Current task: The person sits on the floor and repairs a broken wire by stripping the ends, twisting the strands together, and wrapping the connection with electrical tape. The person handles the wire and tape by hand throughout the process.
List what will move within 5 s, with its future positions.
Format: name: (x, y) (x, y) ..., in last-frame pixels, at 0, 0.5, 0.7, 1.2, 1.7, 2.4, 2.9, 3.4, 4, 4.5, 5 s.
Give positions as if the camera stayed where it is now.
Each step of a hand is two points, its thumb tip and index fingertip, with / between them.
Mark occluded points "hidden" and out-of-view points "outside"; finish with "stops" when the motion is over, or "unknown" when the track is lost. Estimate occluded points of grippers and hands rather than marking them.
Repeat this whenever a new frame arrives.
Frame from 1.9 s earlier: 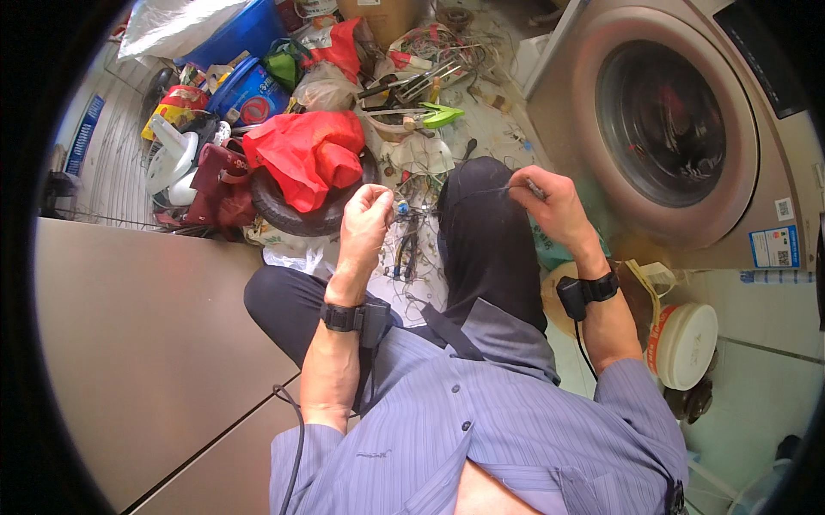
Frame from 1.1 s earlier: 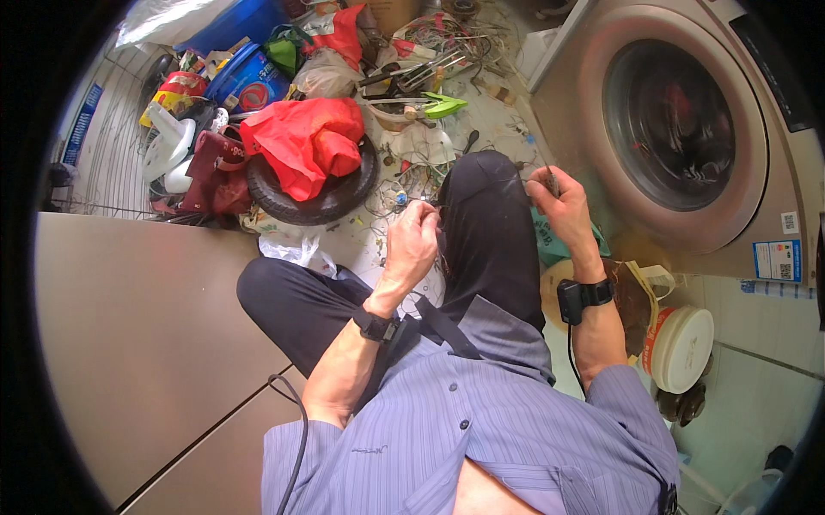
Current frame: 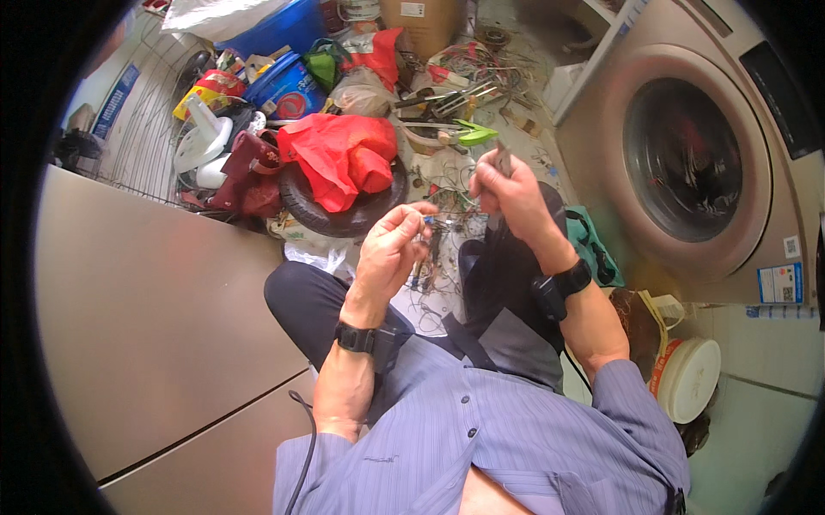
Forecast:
thin copper wire: (445, 215) (420, 202) (395, 216) (346, 197) (257, 189) (284, 134) (309, 135) (312, 152) (386, 212) (360, 192) (334, 201)
metal utility knife: (500, 174) (464, 194) (491, 177) (590, 166) (595, 198) (368, 297) (375, 297) (410, 210) (476, 170) (437, 209) (415, 266)
left hand: (411, 210)/(420, 220) (389, 196)/(389, 211) (348, 195)/(345, 211) (240, 207)/(251, 213) (227, 191)/(236, 197) (264, 82)/(272, 93) (294, 68)/(301, 84) (268, 81)/(271, 109) (327, 261)/(320, 255) (286, 173)/(303, 170) (280, 148)/(291, 184)
right hand: (480, 166)/(479, 175) (457, 197)/(460, 184) (486, 179)/(488, 167) (579, 162)/(584, 155) (586, 193)/(591, 185) (381, 308)/(362, 292) (371, 309)/(363, 290) (401, 222)/(405, 232) (456, 160)/(450, 178) (421, 211)/(422, 205) (410, 275)/(398, 250)

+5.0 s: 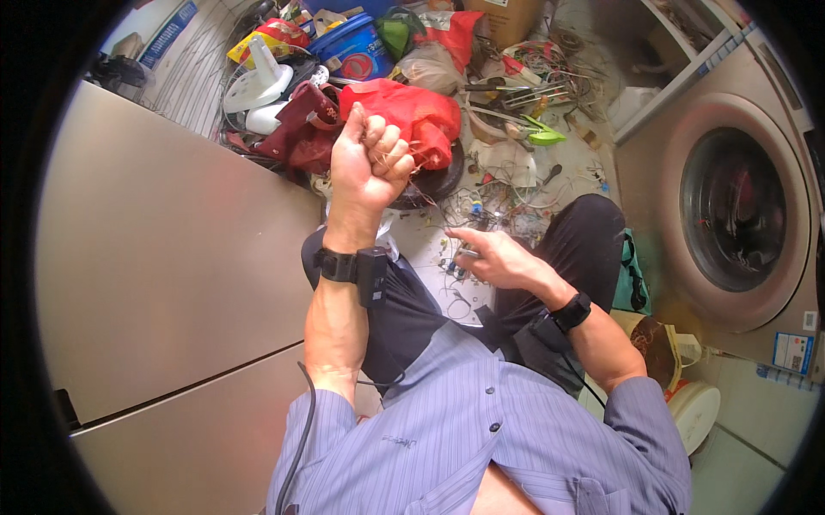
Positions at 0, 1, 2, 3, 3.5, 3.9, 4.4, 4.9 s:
thin copper wire: (402, 170) (459, 215) (468, 210) (360, 253) (376, 201) (401, 208) (421, 185) (427, 195)
metal utility knife: (468, 252) (501, 193) (503, 207) (612, 164) (552, 181) (487, 202) (480, 176) (480, 184)
left hand: (356, 104)/(362, 144) (407, 173)/(415, 228) (462, 204)/(470, 211) (328, 223)/(320, 250) (336, 161)/(323, 186) (357, 160)/(343, 183) (389, 171)/(379, 194) (389, 168)/(382, 195)
right hand: (461, 261)/(453, 233) (475, 187)/(467, 198) (481, 216)/(474, 222) (614, 142)/(613, 142) (445, 267)/(438, 260) (459, 203)/(453, 192) (450, 183)/(441, 183) (452, 190)/(444, 192)

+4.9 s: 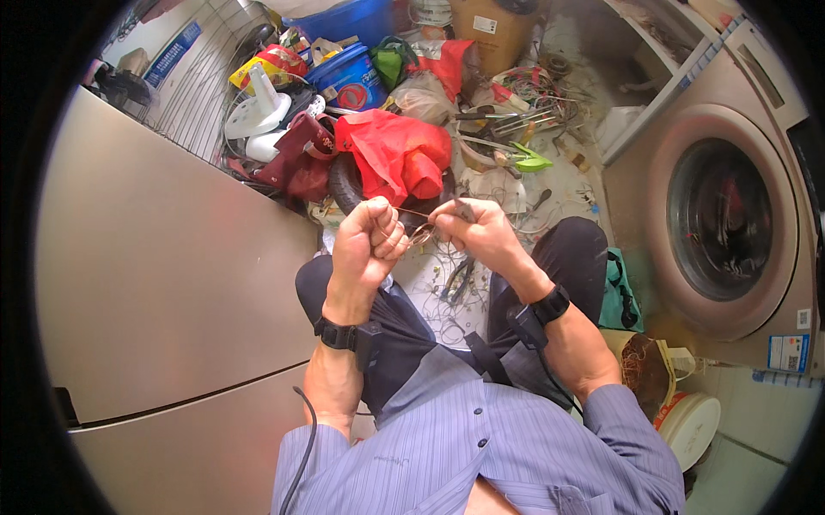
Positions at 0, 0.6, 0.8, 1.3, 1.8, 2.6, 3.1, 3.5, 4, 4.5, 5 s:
thin copper wire: (415, 224) (423, 225) (437, 227) (454, 249) (446, 260) (431, 251) (441, 237) (436, 224) (444, 226) (453, 230) (461, 240)
metal utility knife: (465, 212) (471, 215) (481, 204) (501, 204) (515, 199) (456, 241) (474, 230) (479, 229) (479, 229) (483, 225) (483, 233)
left hand: (379, 200)/(372, 225) (400, 226)/(387, 246) (423, 241)/(408, 259) (440, 248)/(427, 269) (432, 256)/(417, 278) (410, 246)/(395, 265) (433, 237)/(422, 251) (426, 226)/(432, 230) (428, 223)/(444, 227) (451, 235)/(454, 232) (454, 244)/(459, 248)
right hand: (439, 220)/(431, 221) (445, 218)/(439, 219) (454, 207)/(450, 208) (475, 210)/(470, 210) (490, 200)/(483, 198) (437, 256)/(436, 252) (446, 246)/(448, 243) (451, 241)/(456, 235) (455, 240)/(453, 237) (462, 231)/(458, 225) (469, 233)/(468, 228)

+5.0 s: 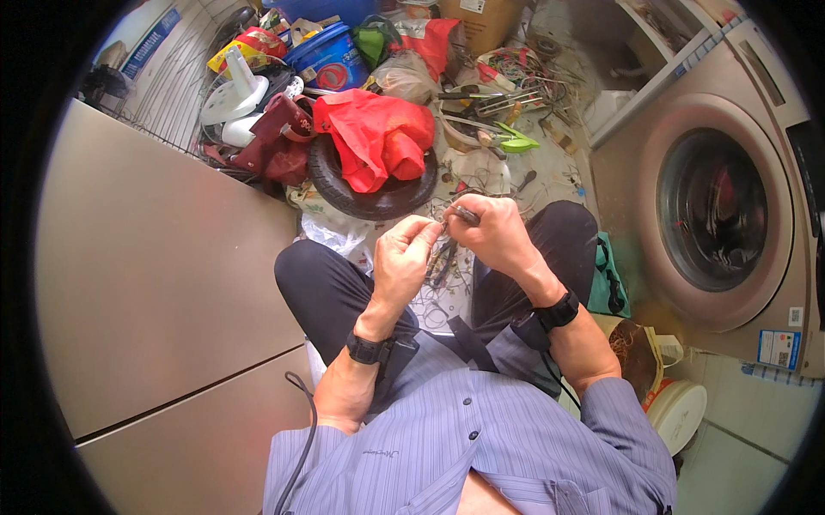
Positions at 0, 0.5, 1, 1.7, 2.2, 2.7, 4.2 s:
thin copper wire: (443, 224) (438, 232) (432, 235) (444, 234) (403, 246) (421, 239) (401, 251)
metal utility knife: (467, 216) (460, 225) (471, 218) (466, 224) (515, 182) (473, 216) (505, 203)
left hand: (436, 228)/(442, 232) (420, 209)/(431, 226) (414, 205)/(422, 226) (430, 213)/(431, 236) (388, 209)/(388, 240) (402, 204)/(399, 235) (376, 211)/(369, 244)
right hand: (452, 217)/(451, 211) (448, 229)/(453, 228) (450, 228)/(445, 222) (457, 224)/(465, 222) (501, 182)/(500, 184) (448, 224)/(442, 220) (480, 205)/(480, 212)

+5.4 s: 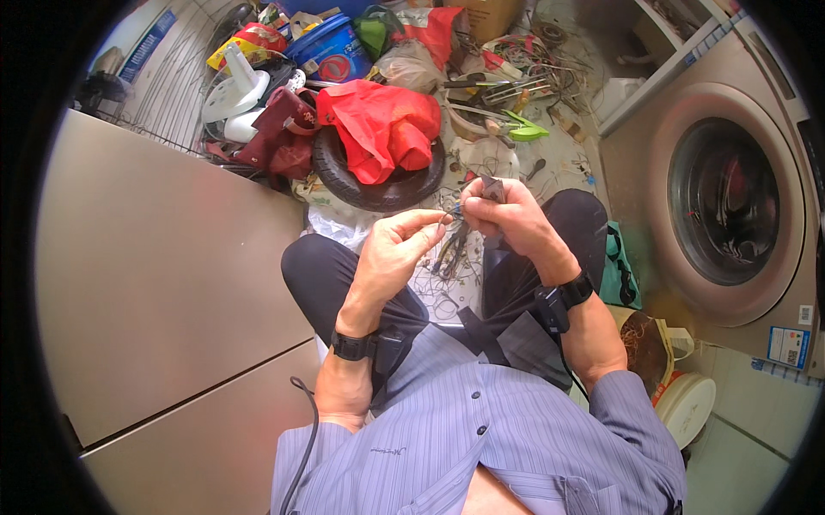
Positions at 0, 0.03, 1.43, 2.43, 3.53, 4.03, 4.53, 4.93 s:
metal utility knife: (492, 196) (492, 196) (487, 216) (490, 213) (495, 205) (494, 207) (479, 226) (487, 217)
left hand: (442, 227)/(448, 219) (442, 227)/(448, 220) (448, 216)/(454, 223) (454, 221)/(460, 221) (453, 222)/(456, 227) (460, 226)/(463, 230) (454, 228)/(459, 234) (449, 225)/(454, 232)
right hand: (467, 201)/(467, 209) (465, 203)/(464, 210) (465, 218)/(467, 209) (464, 215)/(459, 210) (469, 206)/(469, 216) (468, 210)/(467, 221) (462, 226)/(464, 221) (467, 217)/(464, 219)

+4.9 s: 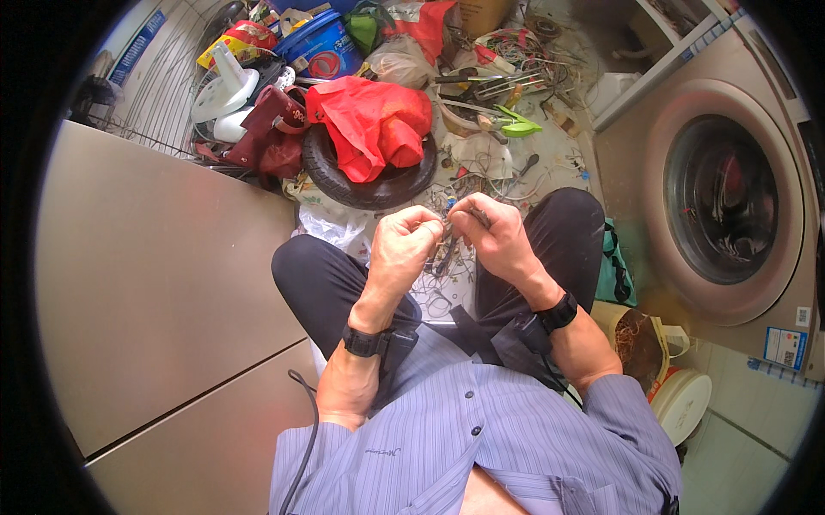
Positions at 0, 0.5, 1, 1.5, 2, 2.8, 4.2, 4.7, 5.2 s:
thin copper wire: (446, 221) (448, 218) (448, 217) (447, 222) (449, 223) (438, 208) (429, 234) (440, 244) (391, 264)
metal utility knife: (478, 216) (482, 209) (481, 218) (495, 203) (481, 213) (480, 206) (479, 206) (513, 177) (561, 161)
left hand: (440, 225)/(445, 232) (445, 219)/(448, 222) (445, 219)/(448, 223) (441, 222)/(446, 226) (445, 226)/(449, 230) (416, 214)/(419, 213) (419, 212)/(414, 223) (427, 214)/(416, 227) (386, 236)/(378, 248)
right hand: (458, 216)/(455, 219) (458, 210)/(454, 216) (457, 217)/(457, 213) (466, 205)/(465, 205) (458, 222)/(455, 223) (462, 206)/(464, 207) (451, 216)/(448, 214) (481, 184)/(481, 190) (525, 159)/(524, 159)

